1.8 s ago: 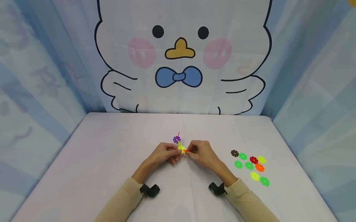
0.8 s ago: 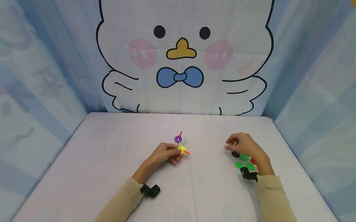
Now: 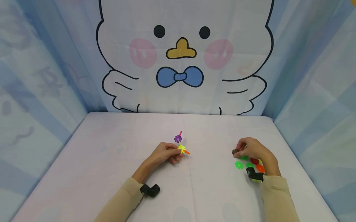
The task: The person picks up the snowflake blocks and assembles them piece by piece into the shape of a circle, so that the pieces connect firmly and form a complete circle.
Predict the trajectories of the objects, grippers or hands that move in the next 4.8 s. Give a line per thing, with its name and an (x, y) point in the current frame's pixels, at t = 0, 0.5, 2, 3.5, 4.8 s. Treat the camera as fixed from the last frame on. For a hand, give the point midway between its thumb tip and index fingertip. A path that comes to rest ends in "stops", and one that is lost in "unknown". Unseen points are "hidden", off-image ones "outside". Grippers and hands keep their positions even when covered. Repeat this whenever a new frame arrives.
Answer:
brown snowflake block: (235, 152) (232, 151) (191, 155) (189, 157) (187, 157)
right hand: (237, 153) (233, 150) (193, 154) (191, 156) (190, 155)

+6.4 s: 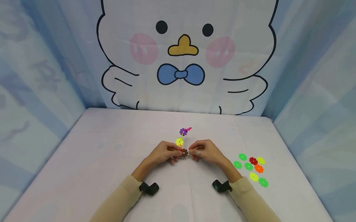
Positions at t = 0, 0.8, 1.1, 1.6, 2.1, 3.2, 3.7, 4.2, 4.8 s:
green snowflake block: (243, 157) (243, 157) (243, 157) (238, 154) (205, 152) (189, 153) (188, 152) stops
right hand: (191, 151) (241, 156) (242, 157) (237, 152) (207, 151) (191, 154) (190, 154) stops

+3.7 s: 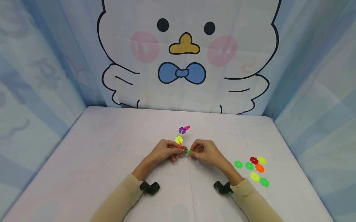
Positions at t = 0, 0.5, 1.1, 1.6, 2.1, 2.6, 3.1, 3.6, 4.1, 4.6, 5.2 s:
yellow snowflake block: (262, 160) (262, 160) (262, 160) (262, 160) (262, 160) (262, 160) (262, 160) (262, 160) (262, 160) (262, 160) (251, 154)
right hand: (191, 153) (190, 152) (189, 152) (189, 153) (188, 152) (188, 153) (190, 151) (208, 152) (253, 155) (262, 159) (250, 152)

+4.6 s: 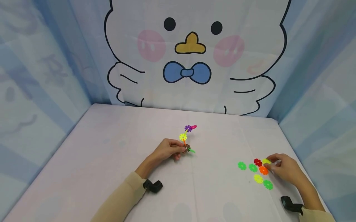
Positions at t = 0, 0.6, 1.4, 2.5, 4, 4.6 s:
yellow snowflake block: (266, 162) (255, 156) (204, 153) (197, 155) stops
right hand: (266, 162) (254, 154) (205, 152) (198, 153) stops

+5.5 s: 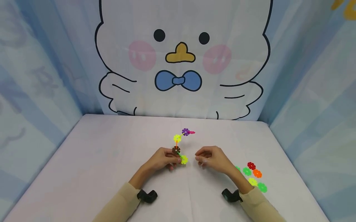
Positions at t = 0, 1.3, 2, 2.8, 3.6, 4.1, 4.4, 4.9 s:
red snowflake block: (251, 165) (251, 164) (222, 154) (189, 157) stops
right hand: (197, 158) (252, 165) (224, 154) (193, 158) (192, 159) stops

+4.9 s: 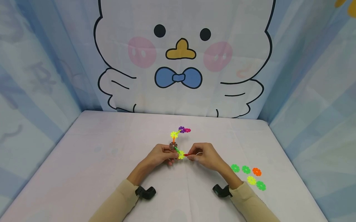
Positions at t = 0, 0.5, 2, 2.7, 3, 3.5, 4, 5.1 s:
green snowflake block: (235, 168) (235, 168) (235, 168) (235, 168) (235, 168) (235, 168) (235, 167) (208, 158)
right hand: (189, 157) (188, 157) (186, 157) (187, 155) (190, 155) (222, 160) (235, 170) (209, 156)

